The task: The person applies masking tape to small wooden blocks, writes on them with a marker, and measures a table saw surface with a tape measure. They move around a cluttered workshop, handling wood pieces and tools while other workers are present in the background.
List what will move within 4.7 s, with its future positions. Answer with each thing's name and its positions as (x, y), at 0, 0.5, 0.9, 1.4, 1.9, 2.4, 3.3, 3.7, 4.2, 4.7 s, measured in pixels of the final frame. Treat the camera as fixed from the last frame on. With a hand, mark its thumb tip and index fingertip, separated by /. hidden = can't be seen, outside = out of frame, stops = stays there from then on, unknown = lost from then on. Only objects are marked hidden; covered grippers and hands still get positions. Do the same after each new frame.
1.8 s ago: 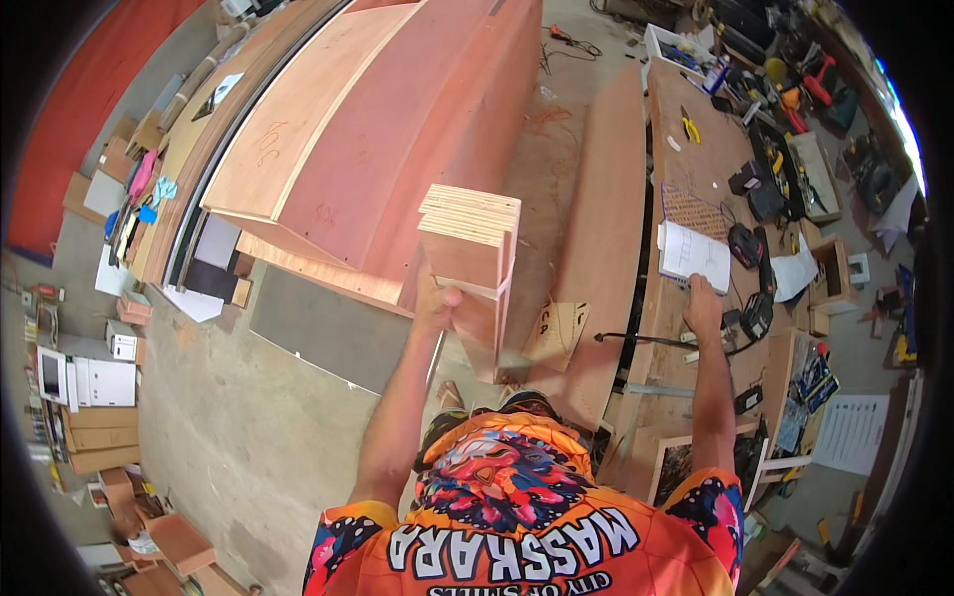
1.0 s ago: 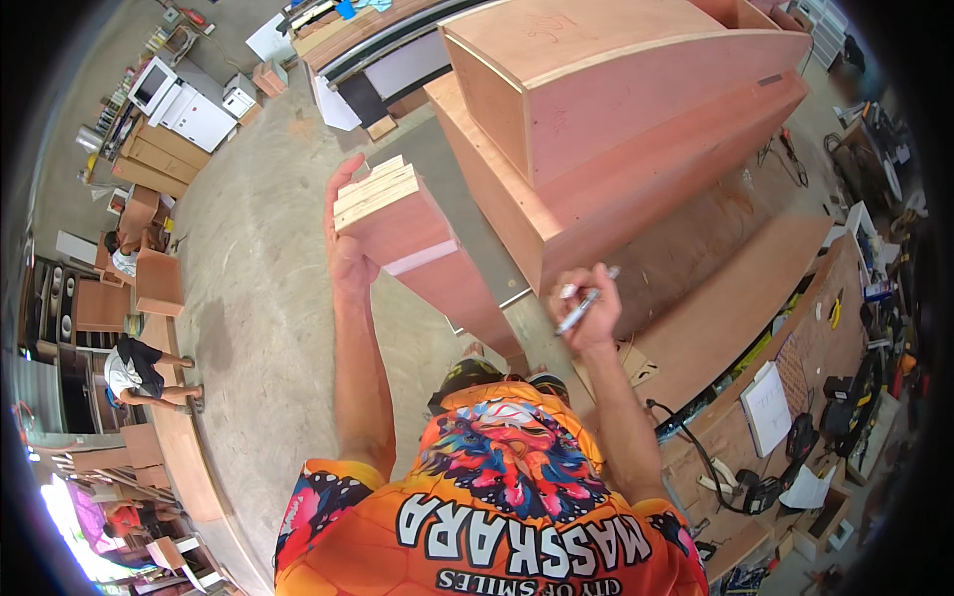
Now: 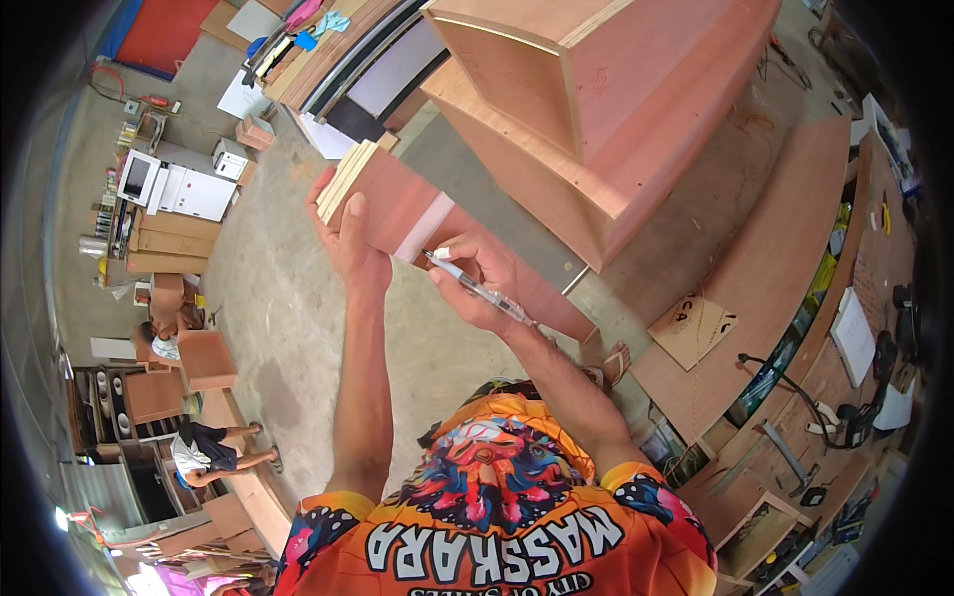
taped bundle of plywood strips: (444, 238) (445, 234) (447, 233) (445, 229) (444, 228) (443, 228) (446, 232) (446, 234) (444, 254) (435, 281)
clear marker pen: (480, 291) (460, 285) (457, 282) (460, 277) (455, 273) (452, 272) (457, 279) (455, 278) (468, 297) (572, 343)
left hand: (354, 197)/(328, 172) (353, 194)/(326, 170) (349, 194)/(329, 167) (347, 192)/(328, 166) (347, 191)/(326, 165) (345, 191)/(325, 166) (347, 195)/(325, 167) (348, 195)/(326, 168) (329, 207)/(311, 182) (318, 257)/(289, 233)
right hand: (437, 270)/(447, 257) (415, 264)/(431, 256) (412, 263)/(428, 256) (417, 257)/(433, 250) (413, 254)/(428, 246) (412, 250)/(427, 245) (417, 259)/(429, 251) (415, 256)/(428, 250) (445, 270)/(456, 256) (574, 336)/(561, 331)

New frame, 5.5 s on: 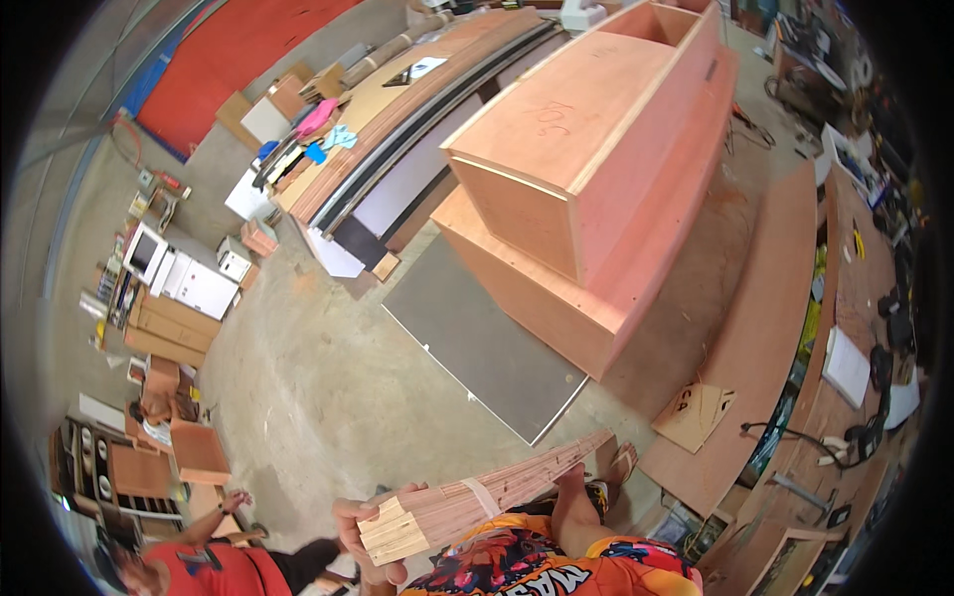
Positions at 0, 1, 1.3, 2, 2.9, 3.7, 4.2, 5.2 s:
taped bundle of plywood strips: (489, 496) (662, 393) (777, 252) (509, 351) (525, 381) (506, 380) (503, 364) (499, 355)
clear marker pen: hidden hidden (667, 422) (608, 408) (565, 362) (564, 339) (531, 423) (512, 396)
left hand: (396, 572)/(360, 505) (393, 437)/(366, 402) (698, 428)/(641, 293) (541, 393)/(515, 371) (556, 416)/(535, 385) (474, 357)/(455, 308) (433, 340)/(459, 297) (438, 330)/(463, 308)
right hand: (565, 447)/(563, 443) (702, 375)/(664, 355) (675, 384)/(652, 347) (599, 401)/(607, 367) (519, 378)/(550, 296) (544, 333)/(556, 279) (499, 403)/(504, 389) (477, 375)/(485, 369)

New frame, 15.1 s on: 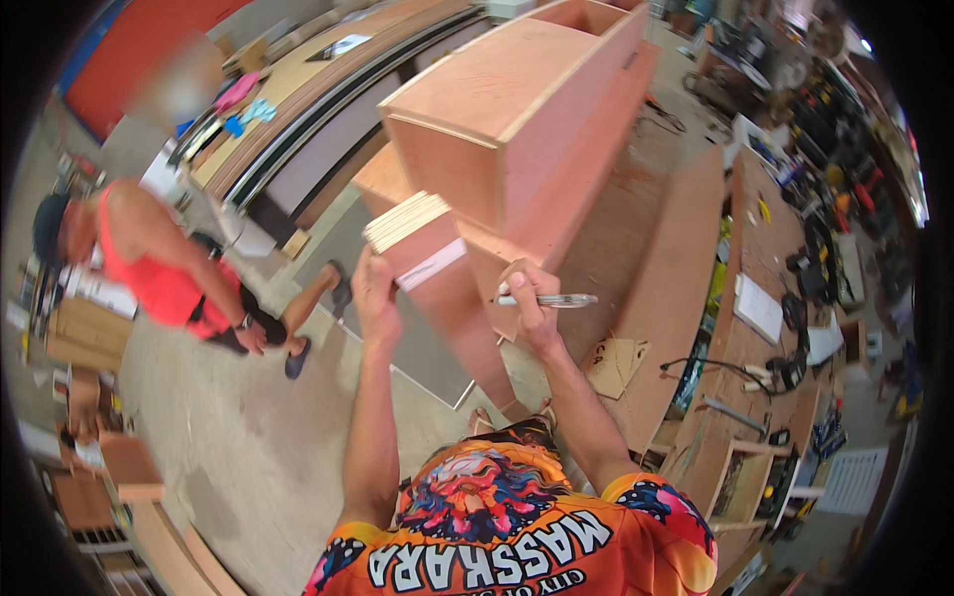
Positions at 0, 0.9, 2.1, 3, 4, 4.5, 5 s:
taped bundle of plywood strips: (444, 295) (501, 302) (496, 287) (361, 368) (129, 433) (102, 329) (97, 265)
clear marker pen: (546, 301) (712, 341) hidden hidden hidden hidden hidden
left hand: (371, 260)/(386, 235) (491, 292)/(463, 260) (507, 298)/(487, 280) (351, 402)/(336, 374) (108, 429)/(112, 441) unknown
right hand: (507, 280)/(504, 284) (711, 338)/(709, 330) (751, 322)/(772, 340) (376, 402)/(378, 356) (322, 371)/(330, 369) (213, 285)/(220, 284) (170, 249)/(173, 247)

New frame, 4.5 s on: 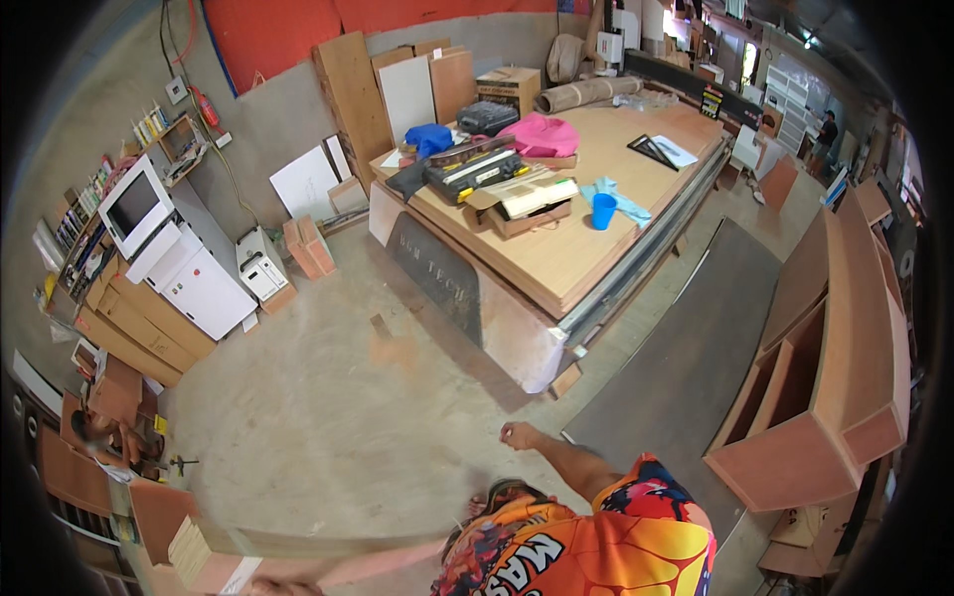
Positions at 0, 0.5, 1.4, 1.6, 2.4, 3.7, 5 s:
taped bundle of plywood strips: (299, 551) (227, 318) (260, 160) (271, 138) (308, 102) (334, 123) hidden
right hand: (504, 441)/(509, 439) (393, 336)/(395, 332) (270, 174)/(283, 161) (282, 146)/(292, 140) (313, 107)/(318, 108) (341, 152)/(349, 151) (349, 234)/(351, 242)

